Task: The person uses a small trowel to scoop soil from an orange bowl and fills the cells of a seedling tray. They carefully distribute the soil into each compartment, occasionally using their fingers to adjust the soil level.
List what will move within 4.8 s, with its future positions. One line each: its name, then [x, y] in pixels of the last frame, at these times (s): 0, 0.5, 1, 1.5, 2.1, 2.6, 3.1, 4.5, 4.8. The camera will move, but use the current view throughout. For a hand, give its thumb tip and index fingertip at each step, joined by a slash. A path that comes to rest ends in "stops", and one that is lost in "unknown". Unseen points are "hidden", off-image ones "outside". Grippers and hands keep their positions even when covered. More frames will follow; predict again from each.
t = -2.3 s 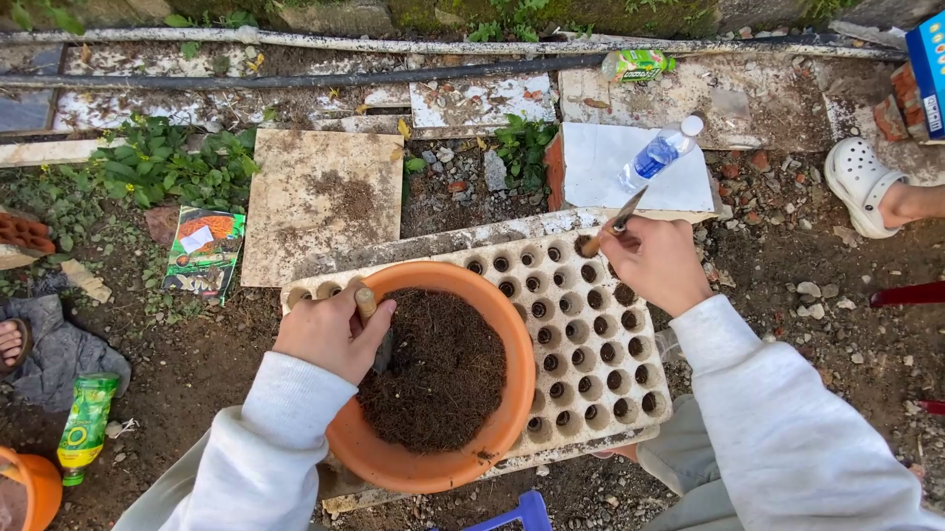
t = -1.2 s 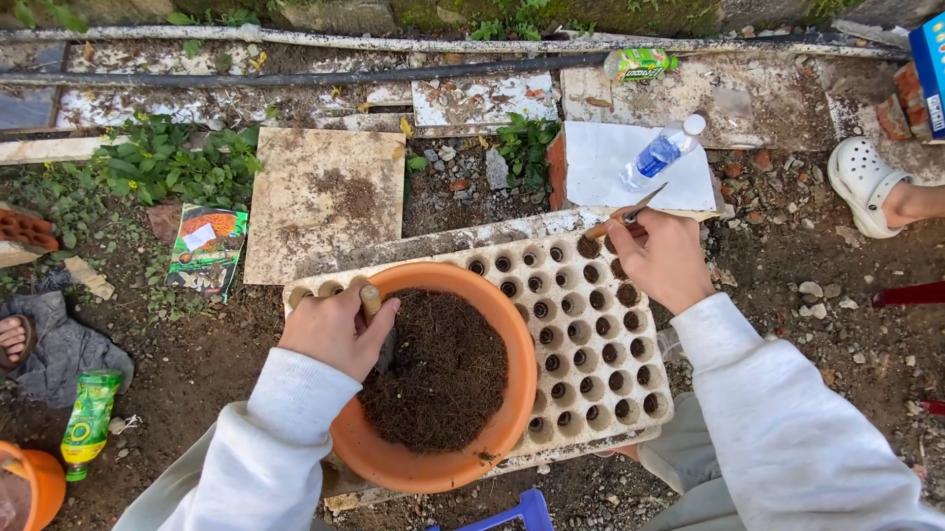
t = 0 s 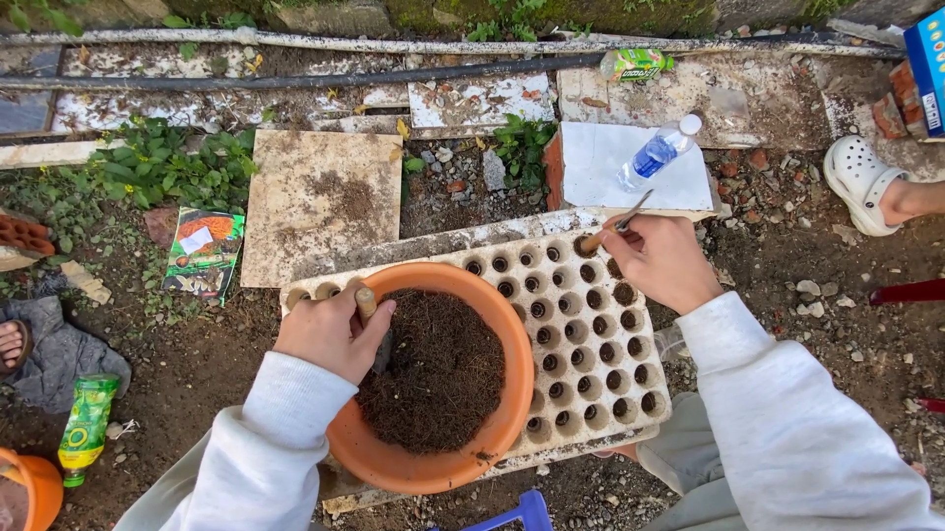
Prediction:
right hand: [603, 235]/[601, 236] [620, 221]/[620, 221] [606, 232]/[606, 241] [607, 240]/[605, 244] [603, 239]/[605, 256] [602, 243]/[607, 260] [609, 239]/[618, 259] [614, 232]/[613, 240] [609, 215]/[613, 236]

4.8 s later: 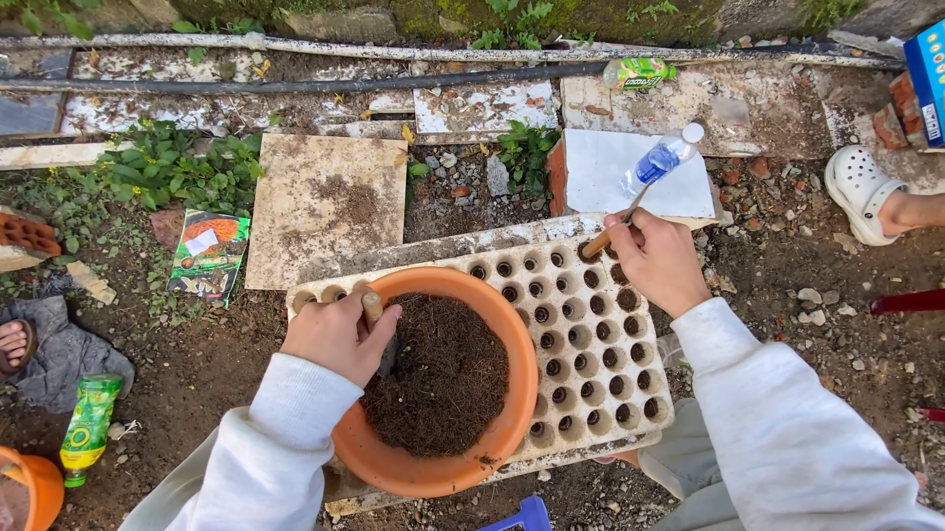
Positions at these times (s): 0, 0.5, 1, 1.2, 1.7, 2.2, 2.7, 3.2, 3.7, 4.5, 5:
left hand: [393, 305]/[367, 333] [390, 303]/[364, 334] [392, 302]/[366, 330] [395, 301]/[366, 332] [392, 302]/[362, 335] [397, 301]/[370, 327] [395, 303]/[370, 329] [395, 300]/[365, 331] [394, 315]/[365, 301] [396, 314]/[365, 303] [397, 316]/[360, 317]
right hand: [614, 222]/[617, 242] [623, 224]/[618, 235] [616, 231]/[615, 247] [624, 223]/[622, 240] [628, 226]/[626, 233] [628, 231]/[620, 230] [604, 233]/[607, 248] [609, 227]/[614, 250] [606, 241]/[589, 249] [617, 231]/[612, 237] [611, 227]/[620, 250]

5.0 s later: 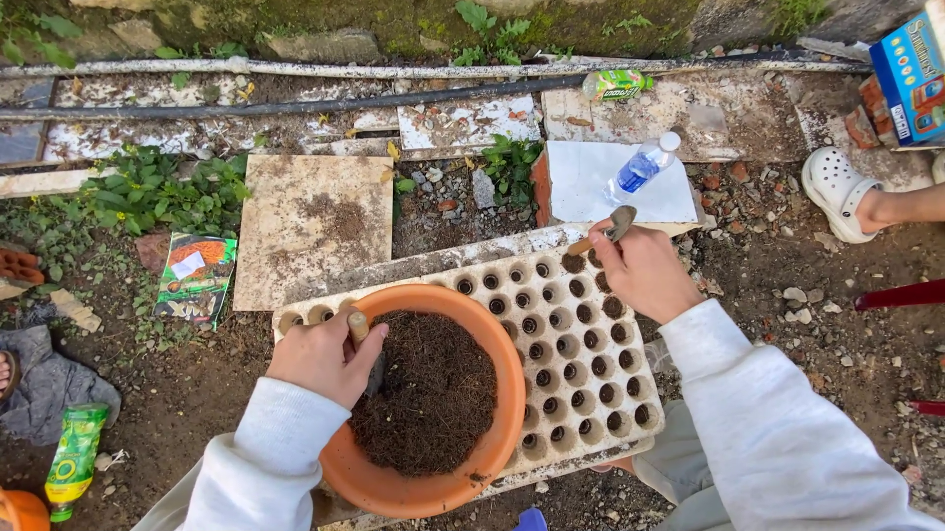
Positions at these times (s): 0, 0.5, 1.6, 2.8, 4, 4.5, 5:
left hand: [383, 333]/[346, 335] [383, 332]/[346, 346] [380, 331]/[343, 347] [382, 333]/[345, 342] [380, 332]/[346, 329] [382, 332]/[353, 314] [382, 332]/[344, 342]

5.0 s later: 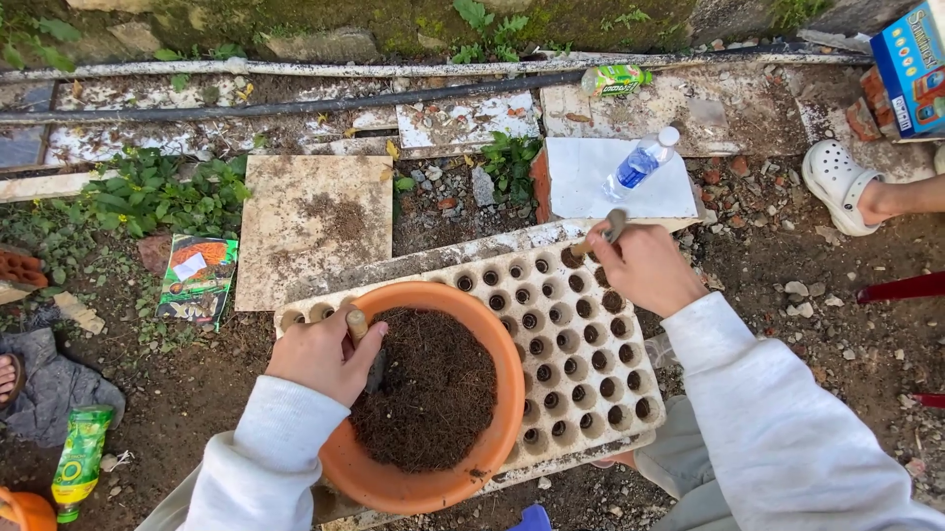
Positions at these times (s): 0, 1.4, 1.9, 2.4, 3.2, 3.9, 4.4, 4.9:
narrow mini trowel with wooden handle: [601, 236] [594, 239] [600, 237] [599, 232] [586, 244] [588, 251] [603, 245] [593, 245]
left hand: [382, 330]/[344, 340] [381, 331]/[351, 317] [382, 330]/[348, 338] [382, 328]/[346, 340] [385, 328]/[352, 328] stops
right hand: [595, 239]/[583, 245] [586, 244]/[586, 249] [591, 240]/[589, 248] [588, 238]/[600, 257] [576, 247]/[577, 257] [576, 253]/[573, 255] [593, 252]/[585, 255] [586, 249]/[585, 252]

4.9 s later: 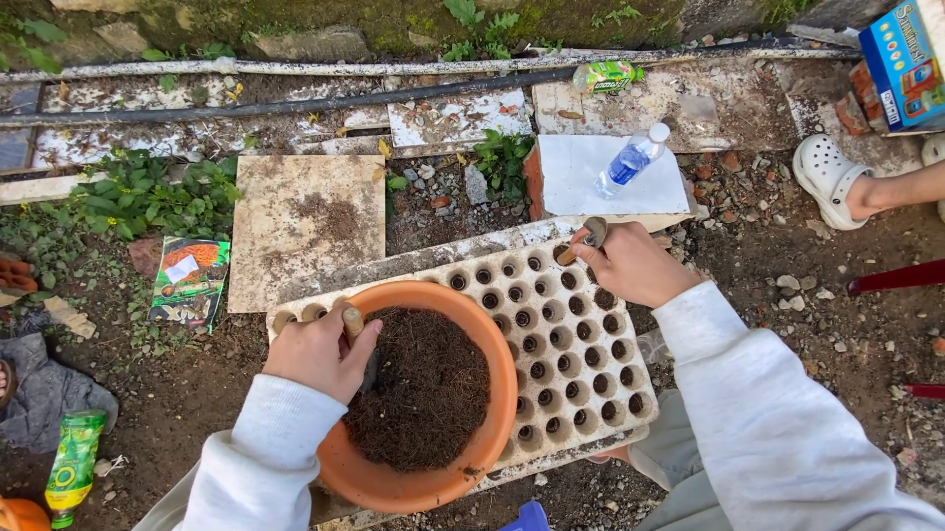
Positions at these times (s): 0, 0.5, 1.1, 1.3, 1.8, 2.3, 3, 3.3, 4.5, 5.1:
narrow mini trowel with wooden handle: [585, 242] [587, 249] [581, 244] [588, 235] [577, 243] [531, 287] [496, 314] [493, 333] [500, 366] [482, 356]
wide mini shovel with wooden handle: [362, 344] [362, 343] [363, 342] [363, 344] [358, 343] [376, 348] [335, 328] [345, 338] [407, 361] [385, 366]
left hand: [377, 327]/[348, 323] [378, 327]/[349, 325] [379, 325]/[347, 321] [379, 326]/[347, 317] [370, 313]/[344, 347] [371, 312]/[358, 348] [329, 291]/[331, 334] [337, 296]/[333, 341] [423, 336]/[394, 365] [382, 325]/[372, 369]
right hand: [577, 246]/[576, 249] [596, 253]/[566, 265] [574, 249]/[575, 252] [577, 243]/[585, 246] [559, 250]/[573, 252] [534, 307]/[547, 278] [520, 322]/[502, 304] [534, 321]/[505, 321] [517, 384]/[492, 363] [494, 357]/[476, 355]

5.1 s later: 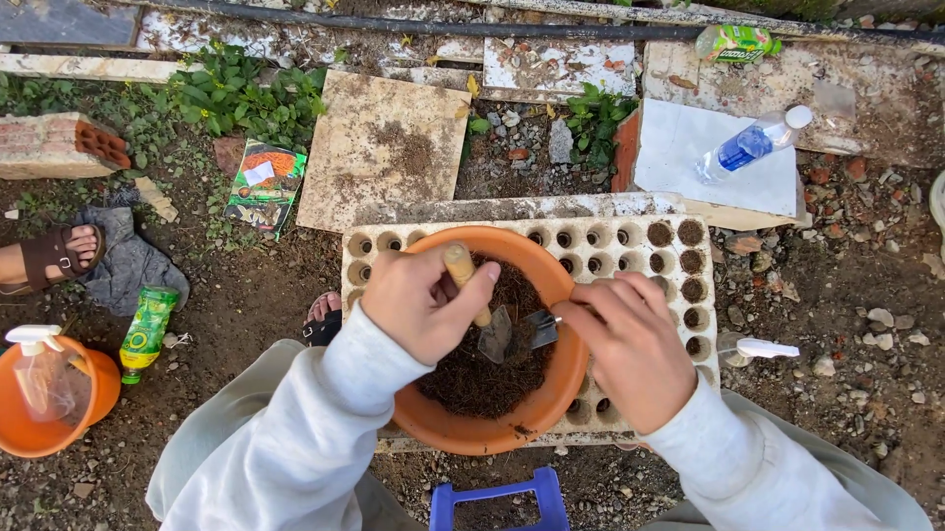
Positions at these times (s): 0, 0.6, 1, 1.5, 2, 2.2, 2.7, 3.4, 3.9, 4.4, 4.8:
narrow mini trowel with wooden handle: [564, 319] [576, 298] [550, 297] [548, 310] [576, 295] [656, 256] [736, 258] [745, 248] [706, 256] [710, 260] [692, 260]
wide mini shovel with wooden handle: [480, 307] [439, 277] [469, 287] [468, 277] [424, 248] [439, 258] [451, 259] stops
left hand: [485, 263]/[465, 307] [438, 229]/[422, 275] [476, 253]/[455, 294] [462, 235]/[445, 282] [401, 207]/[388, 251] [437, 221]/[417, 271] [457, 225]/[433, 275] stops
right hand: [577, 323]/[559, 316] [597, 292]/[578, 289] [564, 297]/[548, 288] [574, 318]/[550, 303] [601, 287]/[579, 288] [688, 254]/[661, 246] [757, 254]/[740, 252] [773, 253]/[764, 244] [732, 266]/[714, 256] [753, 273]/[728, 257] [734, 268]/[716, 263]

